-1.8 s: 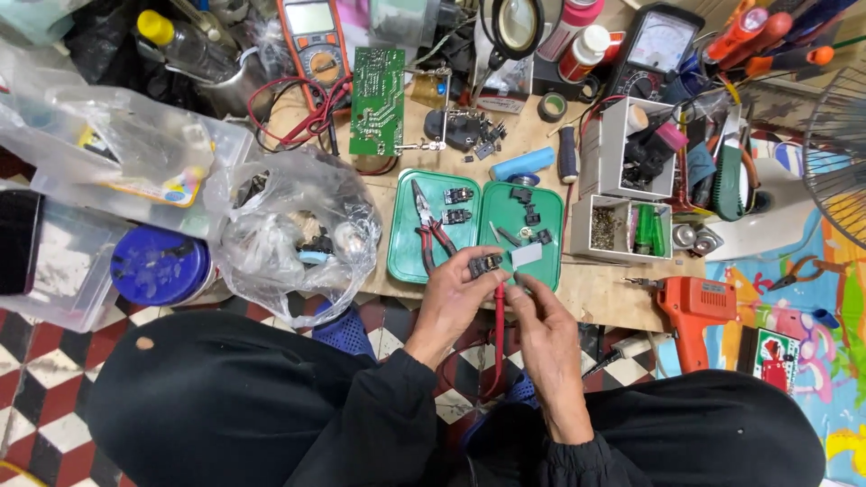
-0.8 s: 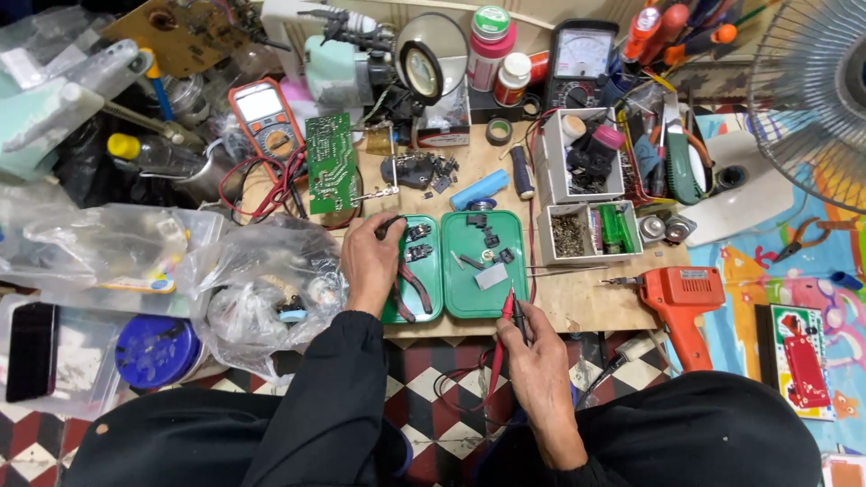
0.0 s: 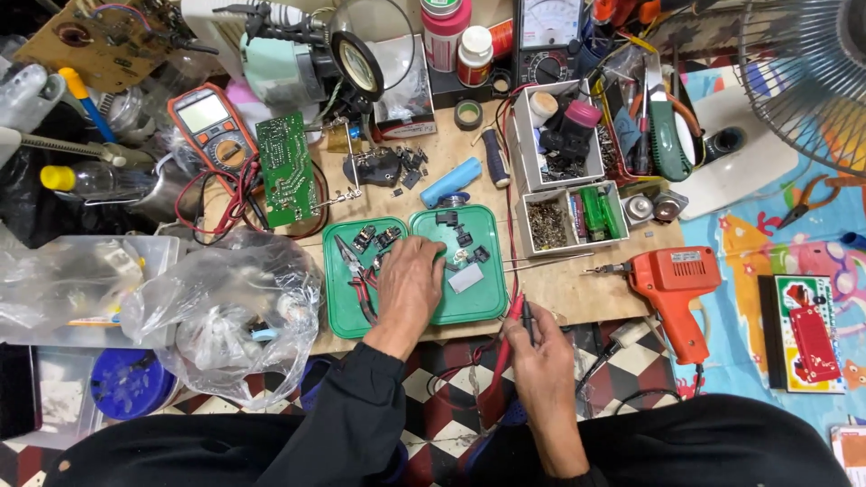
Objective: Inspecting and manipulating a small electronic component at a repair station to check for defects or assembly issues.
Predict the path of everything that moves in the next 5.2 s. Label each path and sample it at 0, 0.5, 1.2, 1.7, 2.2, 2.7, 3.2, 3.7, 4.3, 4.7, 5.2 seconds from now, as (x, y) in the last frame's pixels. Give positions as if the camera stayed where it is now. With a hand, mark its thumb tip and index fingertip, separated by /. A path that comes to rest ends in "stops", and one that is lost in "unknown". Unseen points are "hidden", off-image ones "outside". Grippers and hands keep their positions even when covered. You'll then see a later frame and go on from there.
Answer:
red and black multimeter probes: (520, 314) (550, 278) (546, 299) stops
small gray rectangular plate: (465, 277) (465, 277) (480, 283) (476, 295) (468, 295) stops
small black plastic switch cover: (480, 254) (480, 254) (480, 254) (480, 254) (480, 254) (475, 276) (466, 272) stops
left hand: (441, 262)/(440, 249) (446, 269)/(444, 266) (455, 287)/(456, 283) (452, 292)/(452, 289) (465, 267)/(463, 254) (461, 265)/(458, 255) (417, 247)/(420, 243) (381, 265)/(371, 245) (346, 252)/(339, 229) (384, 252)/(373, 230) (399, 238)/(392, 229)
right hand: (509, 325)/(514, 306) (546, 288)/(554, 273) (478, 289)/(495, 272) (485, 296)/(496, 294) (494, 289)/(502, 283) (489, 270)/(490, 267) (493, 259)/(493, 254) (458, 248)/(456, 242) (436, 252)/(434, 244) (475, 226)/(472, 219) (470, 259)/(475, 249)

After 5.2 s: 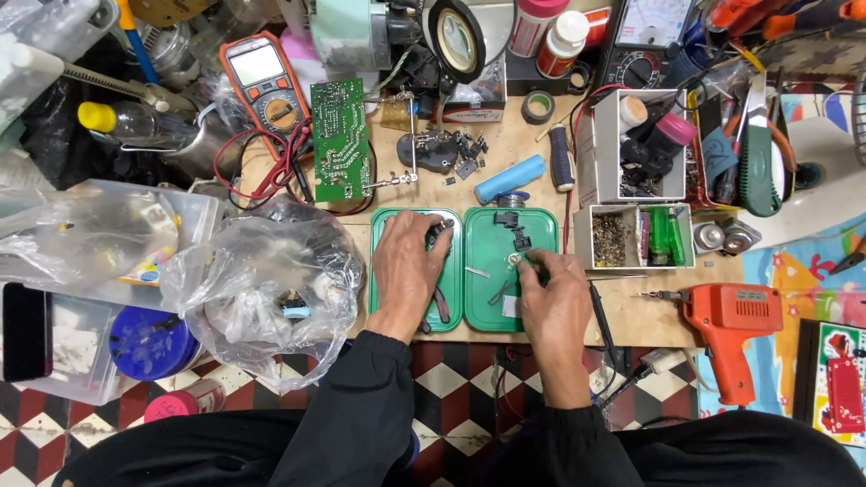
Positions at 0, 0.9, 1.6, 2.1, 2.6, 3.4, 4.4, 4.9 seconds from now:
black switch block: (437, 231) (446, 287) (444, 290) (449, 289) (450, 290) (472, 292) (475, 299) (473, 304)
small round metal contact disc: (514, 258) (518, 254) (515, 252) hidden hidden (523, 290) hidden hidden
left hand: (449, 233)/(442, 222) (430, 285)/(434, 268) (428, 287)/(434, 273) (430, 288)/(438, 274) (429, 286)/(440, 274) (449, 296)/(466, 271) (456, 302)/(473, 273) (456, 303)/(473, 282)
right hand: (522, 266)/(527, 255) (522, 263)/(528, 252) (519, 260)/(521, 254) (512, 258)/(518, 247) (510, 261)/(515, 256) (526, 296)/(532, 280) (505, 314)/(505, 307) (508, 315)/(505, 306)

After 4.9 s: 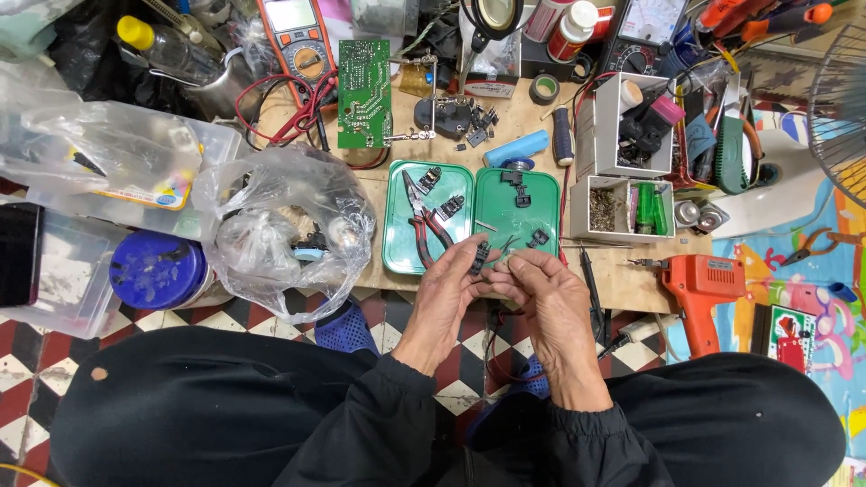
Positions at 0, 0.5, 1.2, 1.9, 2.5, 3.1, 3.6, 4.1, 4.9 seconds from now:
black switch block: (480, 257) (479, 269) (477, 265) (474, 269) (491, 265) (494, 266) (492, 270) stops
left hand: (471, 246)/(484, 232) (478, 251)/(482, 236) (498, 274)/(490, 247) (497, 279)/(490, 251) (491, 274)/(492, 244) (498, 281)/(492, 249) (500, 288)/(495, 258) stops
right hand: (517, 261)/(513, 255) (515, 263)/(510, 251) (509, 265)/(507, 259) (509, 270)/(508, 271) (511, 262)/(509, 257) (512, 265)/(512, 262) (512, 270)/(509, 268) (503, 274)/(503, 270) (502, 271)/(502, 273)

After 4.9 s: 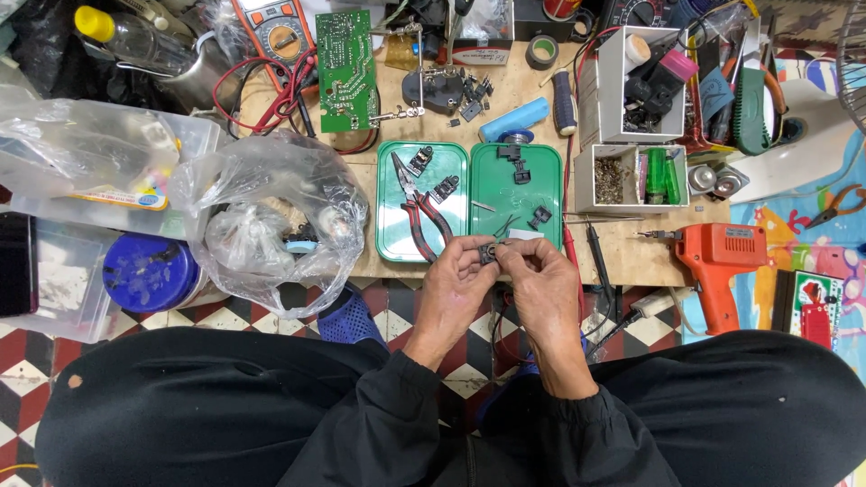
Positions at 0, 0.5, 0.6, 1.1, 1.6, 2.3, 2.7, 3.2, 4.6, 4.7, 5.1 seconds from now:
left hand: (499, 270)/(491, 241) (490, 264)/(494, 237) (484, 261)/(492, 237) (486, 259)/(491, 234) (480, 255)/(493, 236) (484, 255)/(490, 230) (479, 254)/(489, 228) (476, 255)/(486, 228) (484, 250)/(490, 226) (488, 257)/(489, 227) (492, 259)/(493, 227)

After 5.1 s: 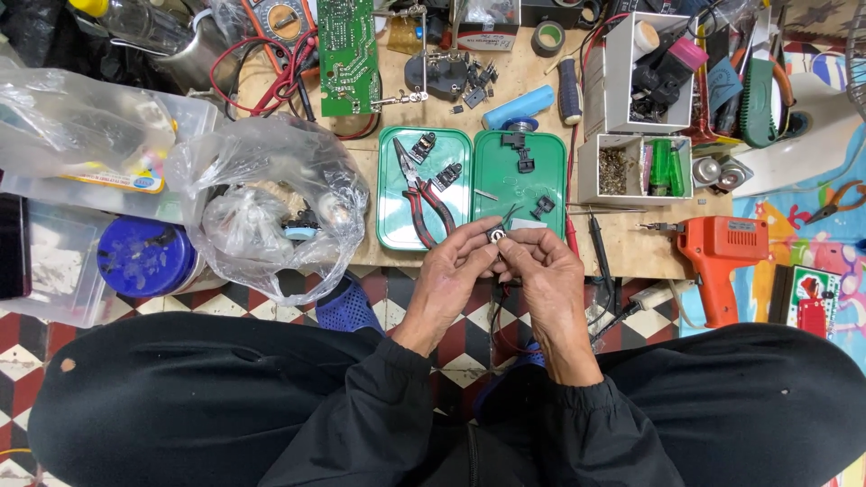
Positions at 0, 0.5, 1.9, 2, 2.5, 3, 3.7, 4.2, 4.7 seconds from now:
black switch block: (495, 235) (494, 238) (488, 237) (488, 237) (485, 236) (487, 232) (473, 231) (470, 226) (480, 226)
small round metal contact disc: (497, 235) (495, 236) (486, 233) (486, 232) (485, 233) (481, 234) (475, 235) (471, 228) (484, 231)
small black plastic switch cover: (543, 206) (543, 206) (543, 206) (543, 206) (543, 206) (543, 206) (543, 206) (554, 204) (564, 192)
left hand: (494, 251)/(496, 219) (491, 248)/(493, 219) (485, 245)/(487, 217) (483, 245)/(485, 218) (484, 245)/(487, 218) (491, 241)/(488, 215) (464, 220)/(463, 204) (451, 223)/(460, 202) (470, 217)/(475, 200)
right hand: (502, 241)/(506, 237) (502, 243)/(505, 238) (506, 245)/(500, 235) (505, 245)/(498, 235) (502, 247)/(497, 232) (503, 247)/(499, 232) (510, 234)/(506, 234) (538, 202)/(559, 193) (558, 194)/(570, 173)

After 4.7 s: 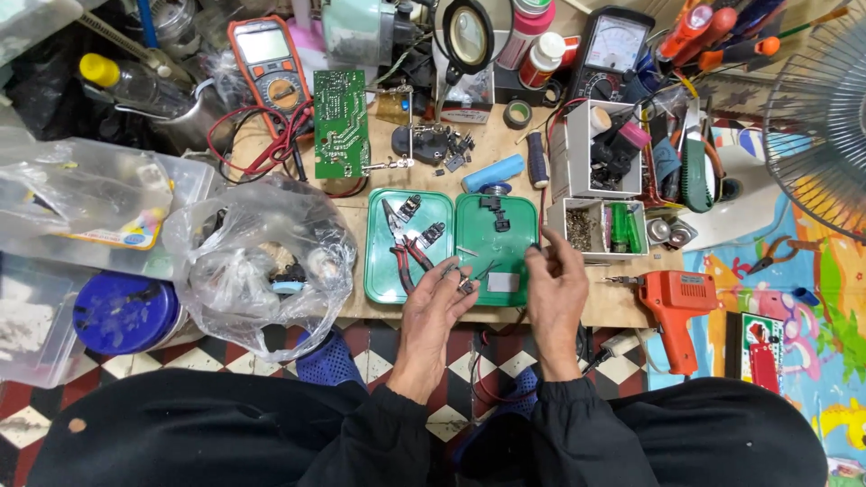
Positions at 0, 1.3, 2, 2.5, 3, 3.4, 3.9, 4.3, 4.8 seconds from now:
black switch block: (461, 281) (470, 271) (473, 269) (474, 257) (467, 257) (470, 258) (473, 251) (474, 250) (478, 246)
small black plastic switch cover: (536, 249) (474, 272) (470, 263) (470, 252) (464, 252) (468, 254) (473, 244) (475, 245) (482, 243)
left hand: (453, 274)/(455, 257) (458, 269)/(470, 245) (471, 275)/(480, 263) (475, 259)/(477, 250) (468, 262)/(473, 253) (477, 262)/(470, 251) (472, 246)/(473, 239) (474, 257)/(465, 235) (479, 257)/(473, 234)
right hand: (531, 251)/(540, 232) (466, 287)/(477, 288) (485, 294)/(488, 282) (524, 250)/(529, 238) (517, 250)/(524, 247) (516, 247)/(515, 238) (481, 271)/(484, 258) stops

